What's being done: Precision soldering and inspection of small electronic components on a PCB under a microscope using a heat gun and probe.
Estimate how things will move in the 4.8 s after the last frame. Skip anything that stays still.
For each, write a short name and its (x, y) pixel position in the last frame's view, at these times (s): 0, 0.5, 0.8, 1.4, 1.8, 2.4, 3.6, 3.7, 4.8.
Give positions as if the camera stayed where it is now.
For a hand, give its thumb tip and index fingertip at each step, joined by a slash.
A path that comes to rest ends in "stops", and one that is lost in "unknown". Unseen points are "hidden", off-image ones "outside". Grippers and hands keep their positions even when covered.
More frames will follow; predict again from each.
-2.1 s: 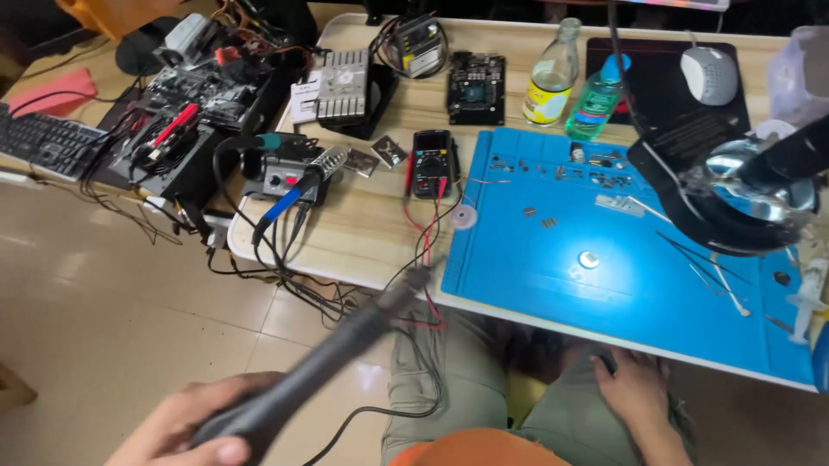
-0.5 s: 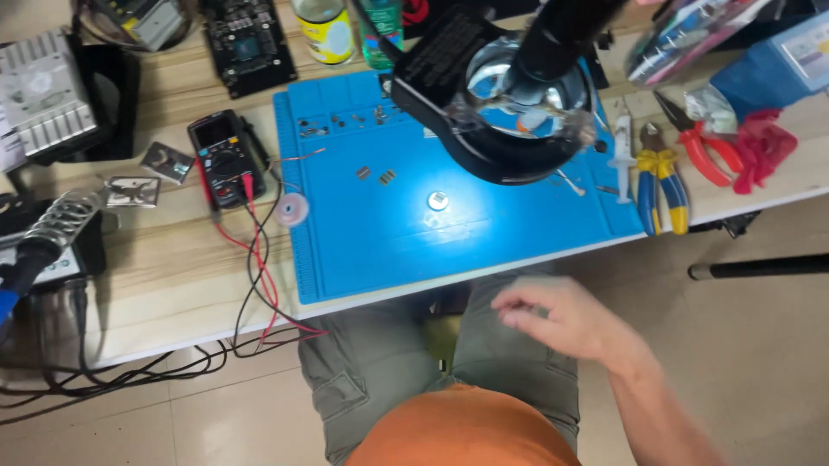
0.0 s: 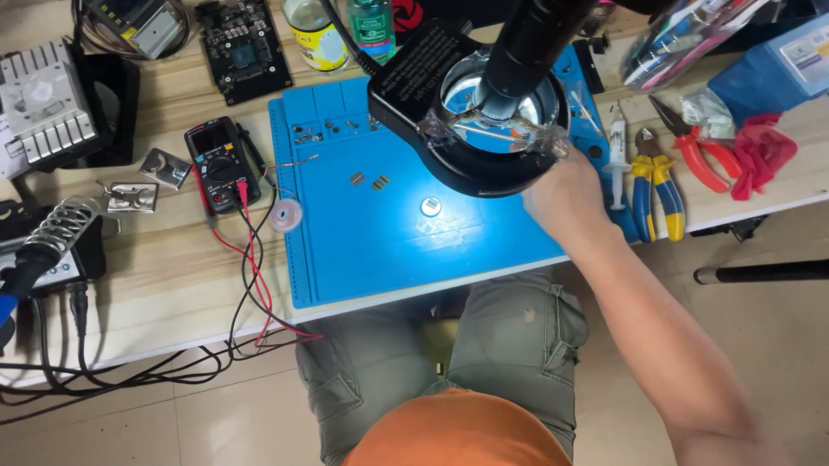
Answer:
black tweezers: hidden hidden hidden hidden (482, 182) (478, 175) (406, 116) (396, 116) (516, 178)
small rectangular chip: (431, 206) (431, 206) (431, 206) (431, 206) (431, 206) (431, 206) (364, 151) stops
right hand: (527, 163)/(527, 154) (494, 160)/(492, 164) (517, 175)/(510, 169) (513, 185)/(501, 161) (469, 183)/(470, 178) (463, 187)/(454, 171) (386, 135)/(379, 114) (381, 133)/(371, 113) (483, 196)/(483, 176)

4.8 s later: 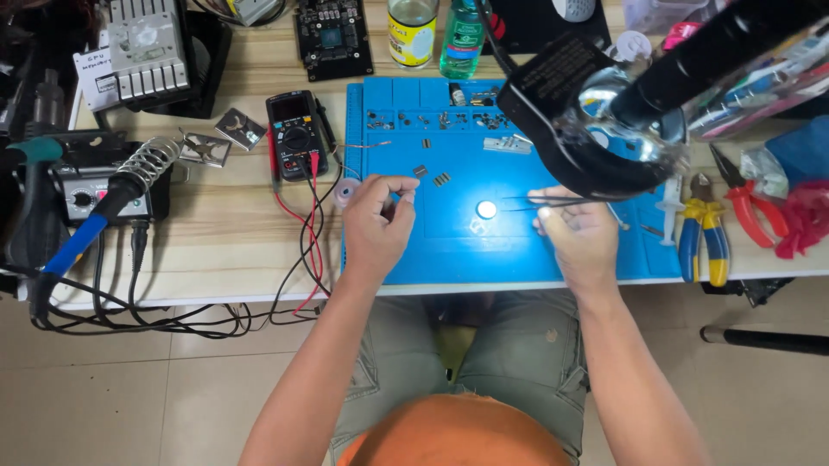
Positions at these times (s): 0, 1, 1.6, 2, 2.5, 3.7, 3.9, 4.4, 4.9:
black tweezers: (560, 201) (552, 203) (612, 210) (537, 205) hidden (534, 209) (531, 208) (542, 211) (547, 211)
left hand: (403, 196)/(415, 184) (417, 205)/(427, 197) (391, 181)/(405, 174) (380, 185)/(389, 171) (379, 187)/(386, 170) (384, 188)/(390, 171) (398, 194)/(407, 179) (422, 176)/(419, 165) (412, 176)/(412, 173)
right hand: (539, 209)/(543, 190) (537, 209)/(539, 192) (600, 207)/(586, 198) (550, 211)/(553, 177) (499, 214)/(505, 193) (539, 216)/(537, 197) (542, 217)/(536, 200) (550, 214)/(545, 203) (556, 213)/(549, 203)

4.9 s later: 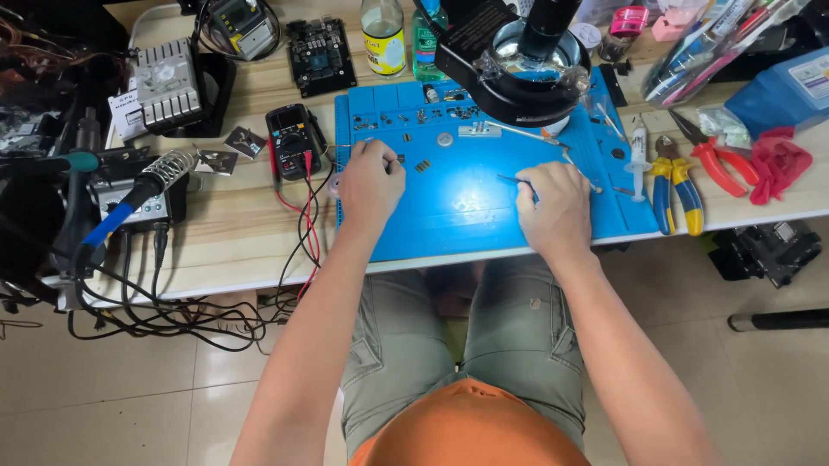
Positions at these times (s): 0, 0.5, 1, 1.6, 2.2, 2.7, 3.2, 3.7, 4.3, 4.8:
black tweezers: (516, 181) (501, 186) (497, 222) (540, 206) hidden hidden (637, 159) (616, 160) stops
small rectangular chip: (399, 159) hidden hidden hidden (473, 192) stops
white cotton swab: (583, 175) (583, 175) (583, 175) (583, 175) (583, 175) (573, 163) (567, 157) (510, 189) (491, 192) hidden
left hand: (392, 166)/(392, 163) (399, 166)/(396, 162) (397, 171)/(392, 169) (401, 174)/(398, 171) (464, 191)/(472, 187) (458, 198)/(467, 188) (469, 195)/(474, 186) (458, 192)/(464, 183) (450, 193)/(465, 189) (594, 155)/(600, 136)
right hand: (526, 184)/(520, 177) (514, 189)/(508, 185) (496, 210)/(502, 209) (537, 189)/(539, 186) (591, 153)/(601, 146) (581, 176)/(586, 176) (578, 173)/(580, 167) (513, 191)/(507, 191) (497, 192)/(497, 195) (511, 209)/(517, 212)

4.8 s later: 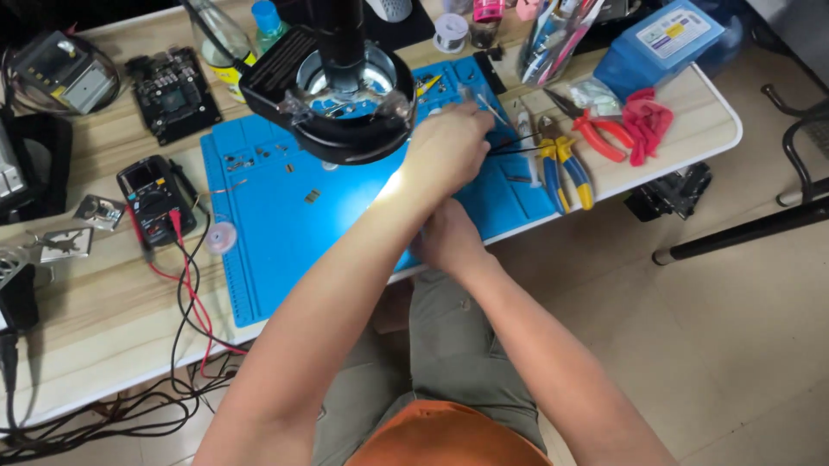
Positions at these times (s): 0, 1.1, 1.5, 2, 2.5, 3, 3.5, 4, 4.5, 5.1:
black tweezers: (516, 146) (277, 251) (298, 245) (332, 197) (343, 187) (342, 186) (338, 186) (337, 183) (323, 198) (324, 198)
white cotton swab: hidden (399, 212) (390, 216) (387, 215) (387, 217) (386, 216) (386, 216) (386, 213) (376, 209) (372, 209)
left hand: (484, 149)/(485, 130) (287, 256)/(282, 245) (314, 254)/(312, 244) (344, 205)/(343, 190) (350, 197)/(353, 181) (348, 197)/(353, 183) (349, 197)/(353, 180) (349, 193)/(354, 186) (336, 200)/(337, 197) (335, 199)/(333, 197)
right hand: (414, 223)/(421, 224) (411, 212)/(401, 210) (403, 215)/(398, 215) (400, 212)/(401, 217) (395, 210)/(400, 222) (395, 209)/(402, 222) (396, 208)/(401, 219) (394, 212)/(397, 216) (386, 205)/(388, 209) (379, 205)/(389, 212)

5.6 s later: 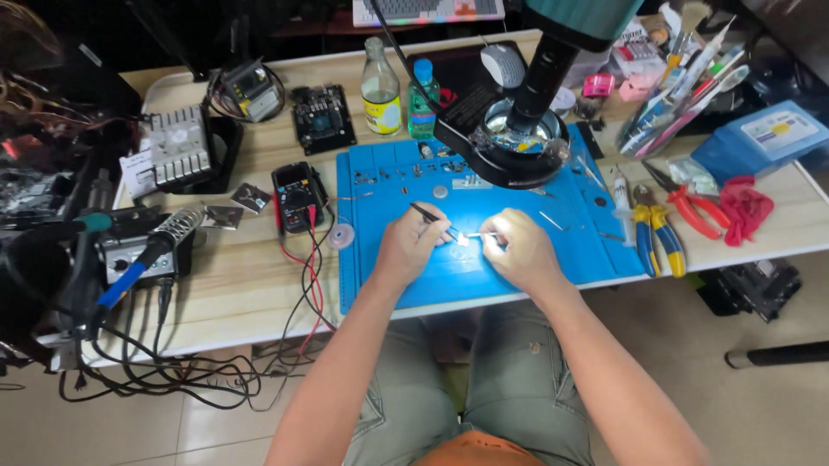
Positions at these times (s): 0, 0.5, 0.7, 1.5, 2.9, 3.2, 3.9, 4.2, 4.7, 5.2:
right hand: (485, 234)/(487, 238) (486, 236)/(486, 239) (486, 233)/(484, 230) (522, 130)/(544, 78) (551, 120)/(576, 71) (513, 218)/(513, 205) (482, 240)/(483, 241) stops

